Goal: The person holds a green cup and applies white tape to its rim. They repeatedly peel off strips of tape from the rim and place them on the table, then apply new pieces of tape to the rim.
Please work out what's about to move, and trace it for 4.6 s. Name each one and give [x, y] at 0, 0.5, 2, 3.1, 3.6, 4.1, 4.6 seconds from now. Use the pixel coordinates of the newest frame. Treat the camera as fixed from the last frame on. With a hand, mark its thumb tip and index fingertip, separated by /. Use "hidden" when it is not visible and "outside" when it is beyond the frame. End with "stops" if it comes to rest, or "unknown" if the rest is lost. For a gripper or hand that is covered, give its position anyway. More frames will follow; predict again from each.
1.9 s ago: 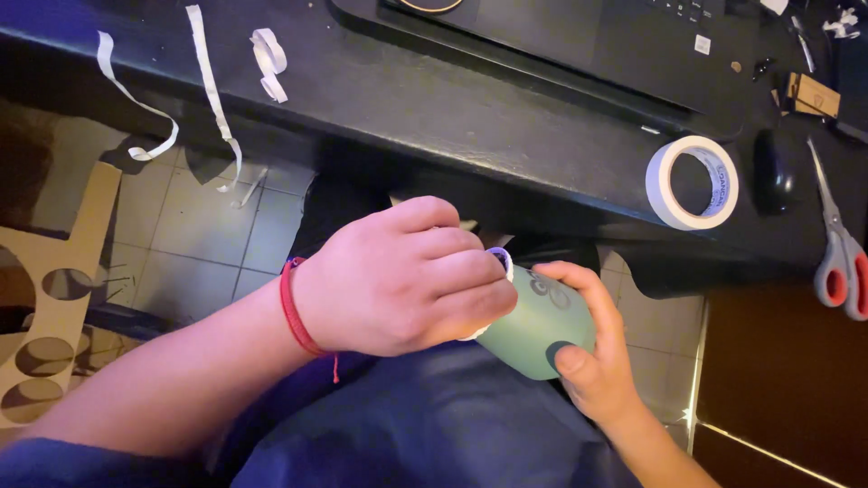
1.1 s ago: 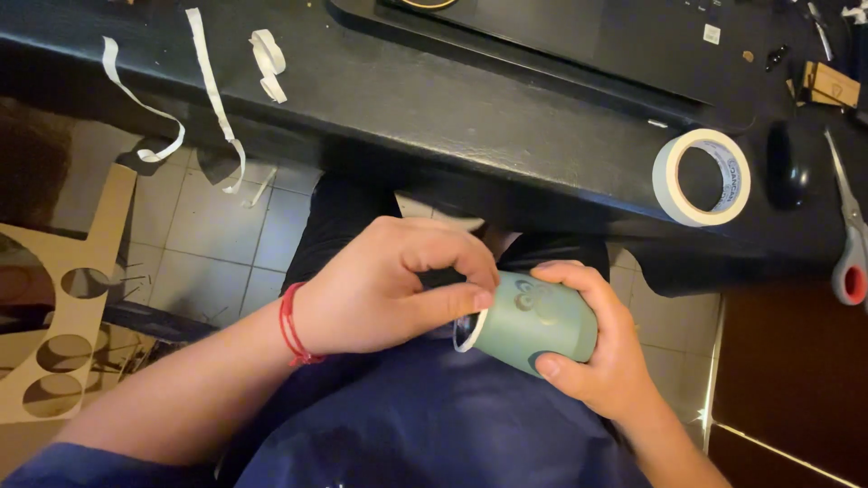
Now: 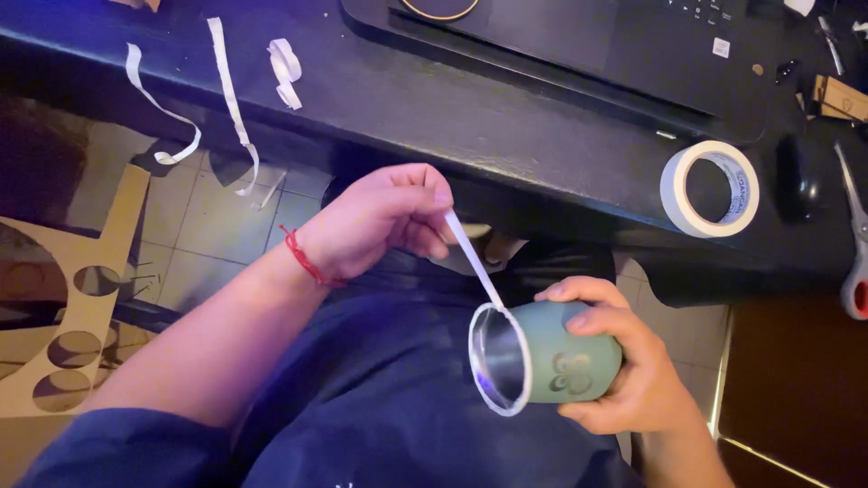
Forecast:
green metal cup: [545, 355] [556, 365] [587, 289] [716, 274] [613, 279] [586, 289] [574, 288]
curled white tape piece: [285, 72] [285, 72] [285, 72] [285, 72] [285, 72] [291, 66] [420, 206]
long white tape strip: [473, 260] hidden [496, 277] [444, 276] [334, 118] [344, 125] [347, 143]
left hand: [451, 202]/[442, 209] [508, 319]/[530, 298] [517, 302]/[506, 259] [433, 292]/[438, 295] [329, 127]/[284, 52] [346, 136]/[291, 68] [477, 261]/[478, 241]
right hand: [559, 408]/[571, 329] [618, 403]/[570, 306] [649, 305]/[573, 246] [770, 303]/[672, 236] [666, 293]/[581, 243] [640, 299]/[565, 255] [636, 296]/[555, 261]

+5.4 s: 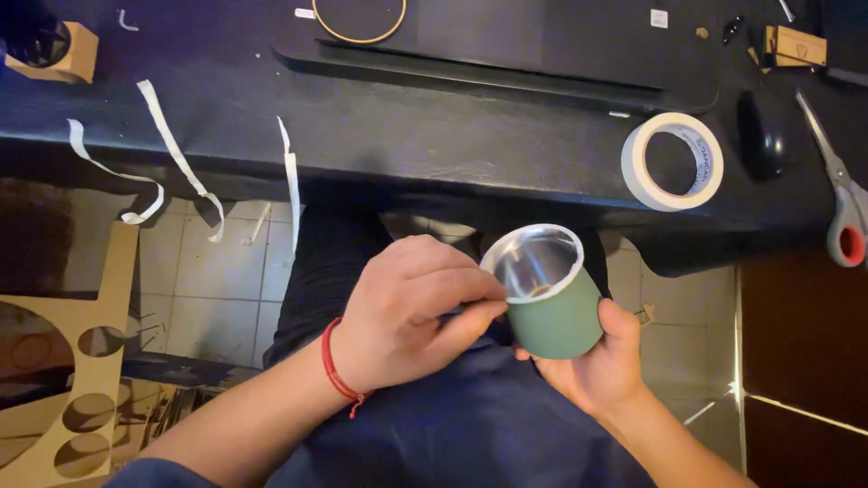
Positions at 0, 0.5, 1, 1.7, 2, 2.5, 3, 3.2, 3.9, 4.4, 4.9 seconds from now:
green metal cup: [545, 291] [564, 283] [556, 282] [621, 253] [598, 267] [580, 280] [546, 294] [544, 299] [544, 294] [535, 298] [523, 325]
short white tape strip: hidden [517, 296] [514, 300] [532, 406] [440, 276] [359, 157] [359, 168] stops
left hand: [505, 303]/[503, 294] [491, 286]/[488, 289] [486, 295]/[475, 314] [462, 394]/[442, 406] [423, 289]/[405, 304] [364, 164]/[367, 201] [485, 312]/[491, 295] [512, 343]/[507, 319] [471, 285]/[466, 307] [456, 287]/[449, 286] [482, 287]/[463, 300]
right hand: [602, 301]/[533, 275] [607, 329]/[599, 264] [601, 311]/[584, 258] [606, 286]/[680, 245] [594, 321]/[660, 260] [584, 337]/[638, 270] [582, 326]/[570, 256] [572, 338]/[568, 264] [541, 334]/[578, 267] [531, 339]/[552, 270] [544, 352]/[532, 280]

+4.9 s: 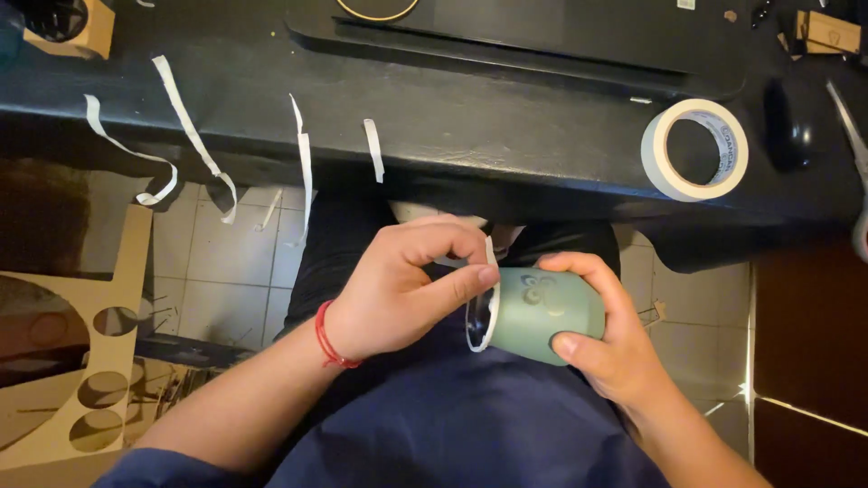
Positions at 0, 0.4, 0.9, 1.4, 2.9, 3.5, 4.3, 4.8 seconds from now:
green metal cup: [536, 313] [534, 336] [541, 355] [567, 384] [543, 340] [543, 340] [545, 359] [546, 357]
pointed white tape strip: [491, 260] [471, 246] [455, 241] [396, 198] [242, 102] stops
white tape strip: hidden hidden hidden hidden hidden hidden [482, 325] [482, 307]
left hand: [498, 270]/[477, 284] [467, 214]/[462, 230] [437, 187]/[436, 207] [371, 172]/[376, 180] [496, 304]/[491, 263] [490, 296]/[489, 300] [451, 284]/[450, 299] [482, 282]/[484, 300]
right hand: [557, 340]/[547, 269] [549, 389]/[540, 300] [555, 412]/[559, 341] [607, 436]/[599, 347] [586, 390]/[576, 297] [552, 387]/[580, 331] [555, 410]/[554, 401] [555, 413]/[559, 404]

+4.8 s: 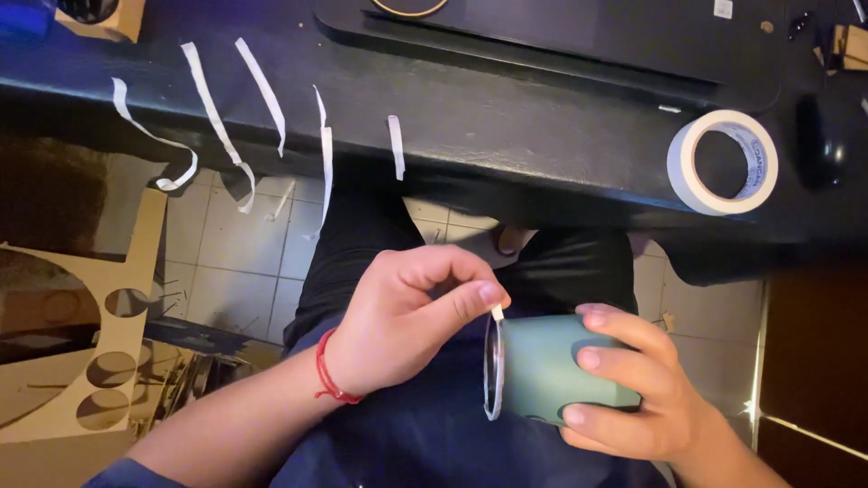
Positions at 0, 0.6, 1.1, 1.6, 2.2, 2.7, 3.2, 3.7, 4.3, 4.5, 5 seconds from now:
green metal cup: [559, 366] [580, 390] [607, 316] [624, 279] [636, 273] [629, 274] [609, 296] [628, 314] [654, 307] [674, 304] [668, 307]
white tape strip: [498, 313] [484, 282] [482, 324] [519, 291] [518, 287] [526, 310] [506, 325] [515, 267] [483, 234] [445, 214] [467, 127]
left hand: [500, 288]/[500, 305] [469, 219]/[474, 244] [522, 346]/[522, 286] [477, 297]/[477, 309] [471, 305]/[464, 330] [468, 322]/[452, 343] [469, 324]/[459, 297] [558, 362]/[546, 330] [437, 225]/[443, 237] [399, 196]/[410, 205] [464, 192]/[457, 175]
right hand: [565, 423]/[571, 415] [562, 443]/[610, 453] [643, 387]/[663, 293] [626, 339]/[690, 273] [605, 312]/[700, 291] [642, 336]/[695, 266] [635, 356]/[668, 277] [631, 388]/[711, 324] [651, 383]/[743, 324] [673, 375]/[761, 318] [671, 373]/[747, 316]

